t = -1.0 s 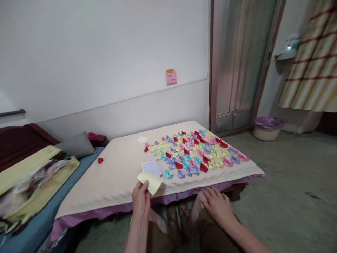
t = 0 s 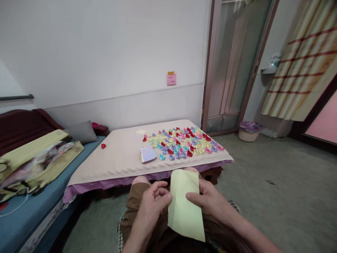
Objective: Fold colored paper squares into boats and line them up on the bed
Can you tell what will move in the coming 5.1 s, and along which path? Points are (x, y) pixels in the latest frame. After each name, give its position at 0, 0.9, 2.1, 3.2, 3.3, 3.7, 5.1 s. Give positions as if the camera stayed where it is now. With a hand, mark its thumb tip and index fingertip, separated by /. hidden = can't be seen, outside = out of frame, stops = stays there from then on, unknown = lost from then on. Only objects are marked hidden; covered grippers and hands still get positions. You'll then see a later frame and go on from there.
pale yellow paper sheet: (185, 204) (190, 215) (180, 195) (180, 194) (180, 194) (177, 189) (176, 186)
left hand: (172, 194)/(170, 187) (170, 197)/(172, 199) (175, 194)/(180, 201) (179, 205)/(178, 197) (177, 205)/(178, 197) (175, 202)/(177, 194) (180, 203)/(180, 201)
right hand: (187, 193)/(181, 186) (200, 198)/(198, 210) (201, 180)/(195, 170) (189, 205)/(185, 204) (189, 203)/(186, 202) (187, 196)/(186, 195) (182, 191)/(187, 198)

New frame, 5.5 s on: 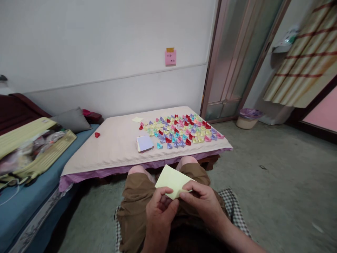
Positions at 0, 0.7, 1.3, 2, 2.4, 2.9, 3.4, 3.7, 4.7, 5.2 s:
pale yellow paper sheet: (174, 182) (174, 182) (174, 182) (174, 182) (175, 181) (173, 182) (170, 178) (170, 178) (176, 192) (177, 189)
left hand: (178, 199)/(174, 195) (174, 196)/(170, 188) (173, 195)/(169, 189) (173, 195)/(168, 189) (173, 190)/(152, 175) (175, 188)/(155, 174) (168, 184)/(149, 172) (166, 183)/(164, 178) (162, 199)/(169, 191) (167, 201)/(172, 194)
right hand: (181, 192)/(184, 198) (181, 189)/(186, 194) (179, 186)/(186, 191) (180, 186)/(187, 192) (180, 183)/(185, 173) (177, 188)/(182, 173) (180, 183)/(181, 174) (178, 189)/(176, 180) (185, 198)/(179, 200) (183, 201)/(178, 199)

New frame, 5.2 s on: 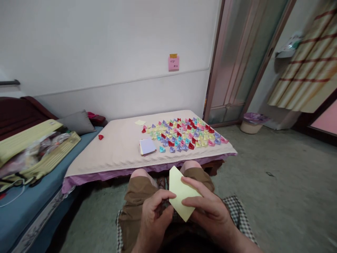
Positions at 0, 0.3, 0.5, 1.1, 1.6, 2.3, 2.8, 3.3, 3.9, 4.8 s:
pale yellow paper sheet: (181, 194) (181, 188) (180, 187) (179, 185) (178, 183) (177, 194) (181, 194) (181, 197) (181, 195) (179, 198)
left hand: (171, 206)/(176, 199) (177, 207)/(180, 204) (175, 201)/(177, 205) (176, 196)/(172, 198) (175, 191)/(163, 185) (174, 191)/(171, 184) (173, 193)/(165, 182) (174, 197)/(169, 189) (173, 197)/(167, 183) (172, 198)/(168, 185)
right hand: (188, 206)/(183, 204) (188, 203)/(185, 207) (188, 198)/(189, 206) (187, 191)/(192, 202) (179, 191)/(185, 174) (183, 193)/(185, 179) (189, 192)/(190, 182) (188, 196)/(190, 185) (190, 194)/(193, 185) (187, 197)/(188, 197)

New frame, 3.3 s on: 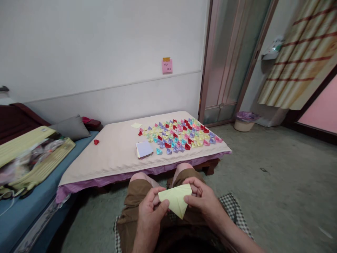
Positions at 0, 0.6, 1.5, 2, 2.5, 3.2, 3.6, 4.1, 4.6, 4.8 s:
left hand: (170, 199)/(166, 191) (169, 199)/(163, 185) (168, 200)/(165, 187) (169, 208)/(172, 199) (165, 202)/(169, 203) (170, 206)/(167, 187) (172, 201)/(166, 186) (173, 200)/(166, 184) (167, 197)/(163, 184) (168, 196)/(161, 183)
right hand: (184, 197)/(185, 186) (185, 195)/(188, 186) (183, 198)/(184, 198) (183, 203)/(182, 201) (185, 199)/(184, 197) (188, 199)/(186, 207) (188, 201)/(190, 199) (182, 198)/(190, 202) (184, 193)/(188, 199) (184, 193)/(191, 192)

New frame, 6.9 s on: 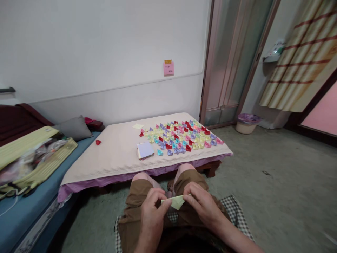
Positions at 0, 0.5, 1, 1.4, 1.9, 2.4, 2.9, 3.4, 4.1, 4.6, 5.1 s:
pale yellow paper sheet: (176, 202) (176, 203) (179, 199) (171, 196) (175, 208) (175, 207) (173, 205) (174, 210) (174, 214) (177, 216) (177, 211)
left hand: (169, 198)/(167, 204) (165, 194)/(163, 200) (172, 206)/(178, 197) (170, 194)/(173, 198) (173, 197)/(172, 199) (166, 195)/(159, 188) (167, 196)/(164, 196) (169, 198)/(170, 203) (166, 195)/(167, 205) (176, 202)/(171, 197) (169, 196)/(168, 206)
right hand: (184, 193)/(187, 200) (185, 197)/(191, 204) (184, 190)/(190, 200) (179, 193)/(178, 200) (177, 202)/(179, 208) (177, 202)/(180, 208) (177, 201)/(179, 209) (177, 204)/(179, 212) (179, 210)/(179, 217) (179, 209)/(182, 214) (179, 203)/(182, 208)

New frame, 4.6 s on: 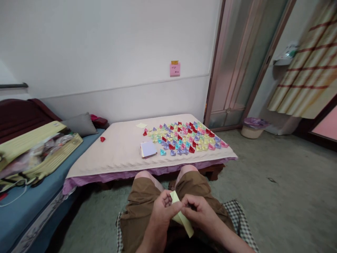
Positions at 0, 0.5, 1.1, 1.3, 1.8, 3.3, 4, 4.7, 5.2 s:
pale yellow paper sheet: (180, 215) (180, 210) (181, 204) (184, 206) (186, 209) (181, 214) (182, 221) (179, 206) (181, 202)
left hand: (180, 201)/(174, 196) (172, 195)/(171, 205) (178, 204)/(174, 207) (180, 206)/(181, 212) (184, 208)/(185, 215) (181, 205)/(177, 212) (182, 213)/(180, 217) (178, 200)/(175, 208) (179, 202)/(180, 211)
right hand: (183, 209)/(185, 214) (183, 203)/(186, 208) (189, 198)/(187, 198) (190, 201)/(186, 199) (186, 197)/(190, 200) (189, 202)/(184, 194) (190, 207)/(188, 206) (191, 197)/(190, 198) (187, 195)/(184, 197)

